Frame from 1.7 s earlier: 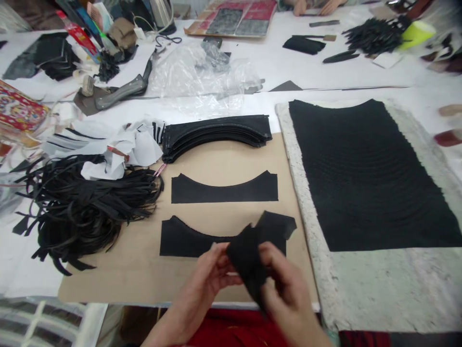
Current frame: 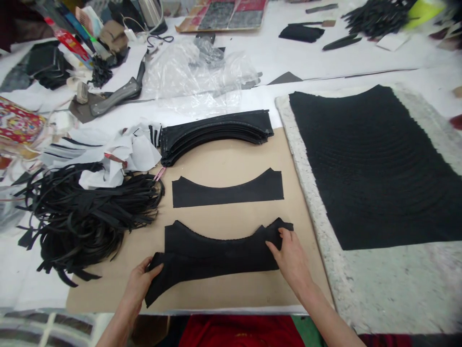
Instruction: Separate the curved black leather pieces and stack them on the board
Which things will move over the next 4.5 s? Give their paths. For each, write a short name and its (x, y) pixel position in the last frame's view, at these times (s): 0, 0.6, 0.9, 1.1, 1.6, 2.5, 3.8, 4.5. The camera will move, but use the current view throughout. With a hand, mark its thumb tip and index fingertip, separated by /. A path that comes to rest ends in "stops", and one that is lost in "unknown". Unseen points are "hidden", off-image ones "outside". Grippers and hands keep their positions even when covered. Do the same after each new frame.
curved black leather piece: (220, 258) (233, 218) (231, 198) (230, 199) (238, 198) (229, 199) (236, 198) (229, 199)
left hand: (166, 264)/(163, 259) (170, 216)/(167, 215) (180, 193)/(178, 192) (180, 197)/(176, 200) (178, 199)/(171, 204) (182, 198)/(174, 206) (180, 199)/(173, 204) (203, 201)/(202, 191)
right hand: (273, 239)/(279, 230) (283, 204)/(290, 210) (277, 186)/(284, 191) (275, 187)/(279, 191) (278, 185)/(284, 188) (279, 181)/(283, 188) (277, 185)/(284, 188) (280, 181)/(281, 185)

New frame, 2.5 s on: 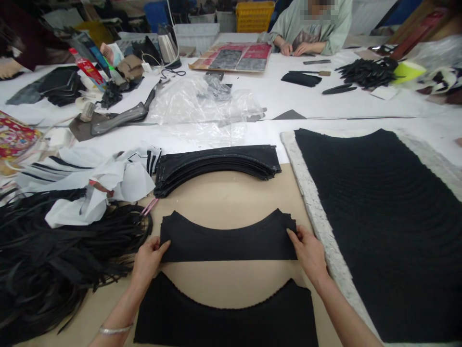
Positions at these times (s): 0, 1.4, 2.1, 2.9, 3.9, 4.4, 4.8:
curved black leather piece: (225, 328) (225, 328) (225, 328) (225, 328) (225, 328) (239, 332) (234, 328)
left hand: (170, 241)/(159, 251) (168, 241)/(158, 250) (196, 250)/(197, 236) (204, 257)/(213, 247) (194, 254)/(194, 238) (134, 289)/(136, 284) (152, 312)/(146, 315)

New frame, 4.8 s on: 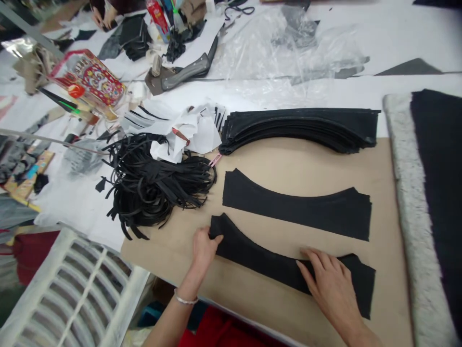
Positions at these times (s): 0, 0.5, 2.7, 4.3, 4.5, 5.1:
curved black leather piece: (285, 270) (288, 293) hidden (318, 240) (308, 217) (300, 215)
left hand: (221, 237)/(217, 237) (205, 244)/(204, 244) (304, 292)/(298, 284) (238, 216)/(235, 210) (245, 203)/(237, 200) (238, 197)/(233, 197)
right hand: (302, 262)/(303, 254) (255, 270)/(254, 265) unknown

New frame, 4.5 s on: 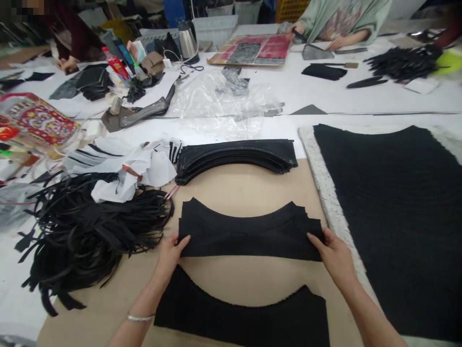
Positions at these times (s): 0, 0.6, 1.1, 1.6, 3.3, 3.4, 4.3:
curved black leather piece: (250, 240) (249, 237) (255, 235) (248, 234) (254, 237) (249, 234) (242, 232)
left hand: (193, 235)/(191, 231) (191, 228)/(190, 228) (190, 226)/(190, 230) (189, 227)/(188, 234) (188, 225)/(188, 233) (189, 225)/(188, 232) (245, 248)/(252, 237)

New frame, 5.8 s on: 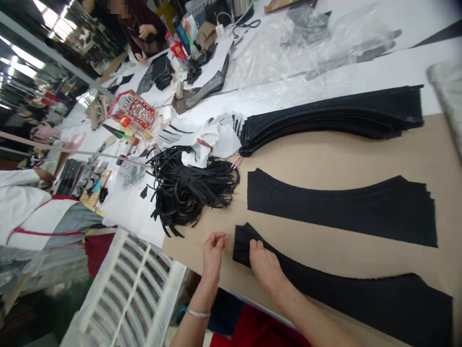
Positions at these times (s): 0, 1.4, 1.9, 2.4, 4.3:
curved black leather piece: (328, 294) (421, 309) (306, 279) outside (331, 223)
left hand: (226, 238)/(225, 237) (322, 258)/(321, 265) (333, 309)/(322, 308) outside (263, 202)/(257, 202)
right hand: (258, 251)/(252, 250) outside/(456, 309) (347, 323)/(326, 269) outside outside

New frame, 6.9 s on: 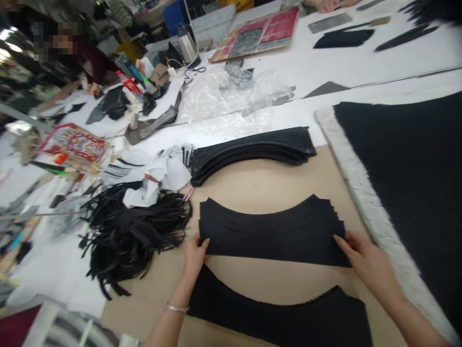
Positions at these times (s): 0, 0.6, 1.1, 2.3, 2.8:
left hand: (209, 240)/(206, 240) (209, 238)/(206, 240) (209, 238)/(206, 240) (205, 217)/(204, 212) (207, 216)/(205, 215)

